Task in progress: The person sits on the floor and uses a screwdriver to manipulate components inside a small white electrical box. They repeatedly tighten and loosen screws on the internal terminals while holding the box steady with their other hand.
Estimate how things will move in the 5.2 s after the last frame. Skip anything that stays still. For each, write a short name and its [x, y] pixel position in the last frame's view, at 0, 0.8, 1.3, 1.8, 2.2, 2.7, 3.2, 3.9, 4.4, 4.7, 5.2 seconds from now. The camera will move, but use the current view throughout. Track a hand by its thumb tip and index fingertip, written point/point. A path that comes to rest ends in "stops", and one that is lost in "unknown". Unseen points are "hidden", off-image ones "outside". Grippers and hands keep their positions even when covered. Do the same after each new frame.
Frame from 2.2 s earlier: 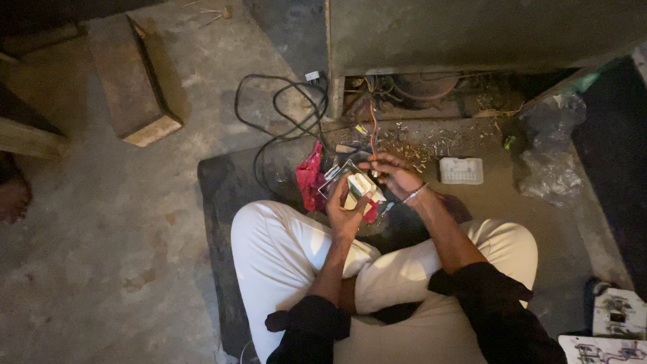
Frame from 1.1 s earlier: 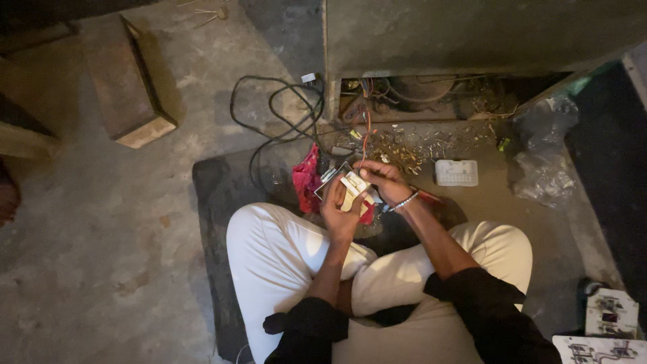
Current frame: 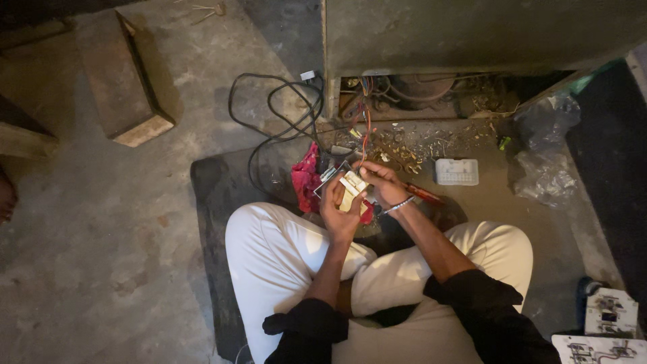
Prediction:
right hand: [362, 171]/[354, 168] [363, 171]/[354, 165] [364, 170]/[354, 167] [365, 171]/[354, 167] [364, 169]/[353, 167] [363, 170]/[352, 169] [361, 169]/[350, 170] [374, 166]/[369, 160] [376, 161]/[364, 158] [368, 161]/[370, 164] [361, 169]/[362, 164]

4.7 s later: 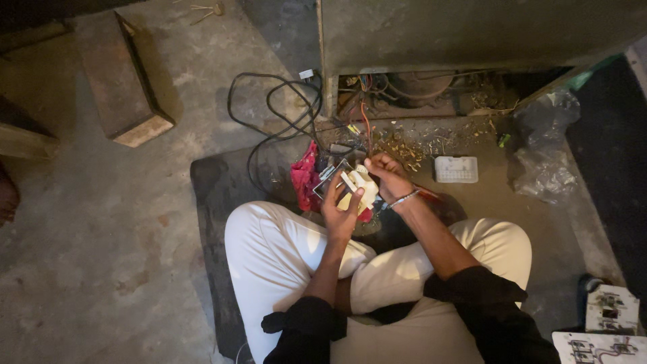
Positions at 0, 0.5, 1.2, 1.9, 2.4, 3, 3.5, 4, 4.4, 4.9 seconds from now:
right hand: [368, 161]/[370, 164] [360, 169]/[362, 163] [362, 175]/[355, 169] stops

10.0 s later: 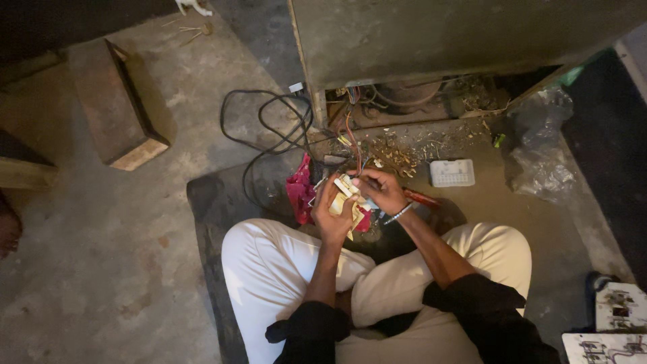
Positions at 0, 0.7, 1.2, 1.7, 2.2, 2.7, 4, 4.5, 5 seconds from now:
right hand: [356, 183]/[351, 177] [360, 178]/[352, 175] [359, 177]/[352, 174] [359, 178]/[352, 174] [363, 175]/[355, 172] [370, 170]/[362, 173] [356, 181]/[358, 176] stops

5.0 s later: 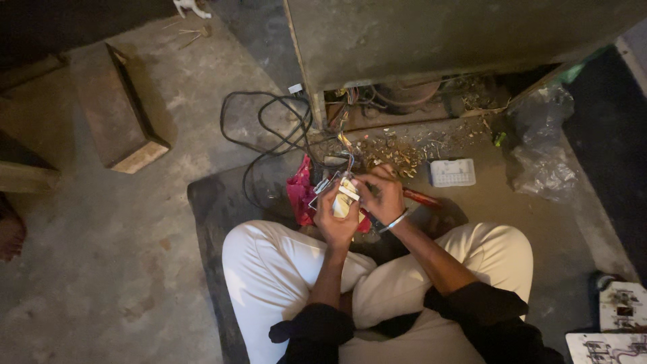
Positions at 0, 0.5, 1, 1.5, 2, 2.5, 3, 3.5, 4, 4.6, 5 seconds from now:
right hand: [356, 184]/[359, 178] [347, 206]/[349, 179] [350, 198]/[351, 178] stops

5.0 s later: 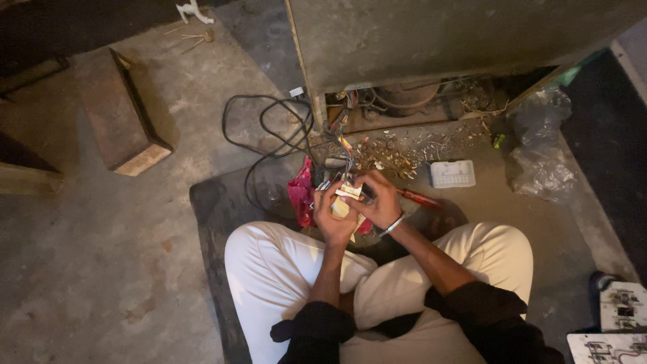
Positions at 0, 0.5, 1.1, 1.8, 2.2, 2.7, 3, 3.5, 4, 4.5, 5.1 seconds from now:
small white electrical box with green circuit board: [349, 191] [352, 190] [367, 188] [379, 180] [374, 184] [373, 185] [374, 185] [360, 193] stops
cream plastic housing cover: [342, 209] [342, 209] [342, 209] [345, 208] [354, 207] [357, 206] [360, 208] [337, 176] [337, 172] stops
left hand: [350, 200]/[341, 183] [350, 197]/[327, 180] [320, 192]/[321, 186] [322, 197]/[318, 193] [342, 199]/[323, 193] [345, 204]/[343, 201] [348, 203]/[329, 194] [341, 200]/[341, 196] [344, 197]/[340, 185] stops
right hand: [346, 200]/[357, 187] [354, 196]/[362, 173] [382, 187]/[378, 186] [396, 175]/[381, 179] [390, 177]/[379, 181] [389, 178]/[384, 176] [391, 177]/[383, 175] [369, 194]/[371, 179] [364, 205]/[368, 180] [365, 205]/[367, 182] [367, 206]/[366, 185]

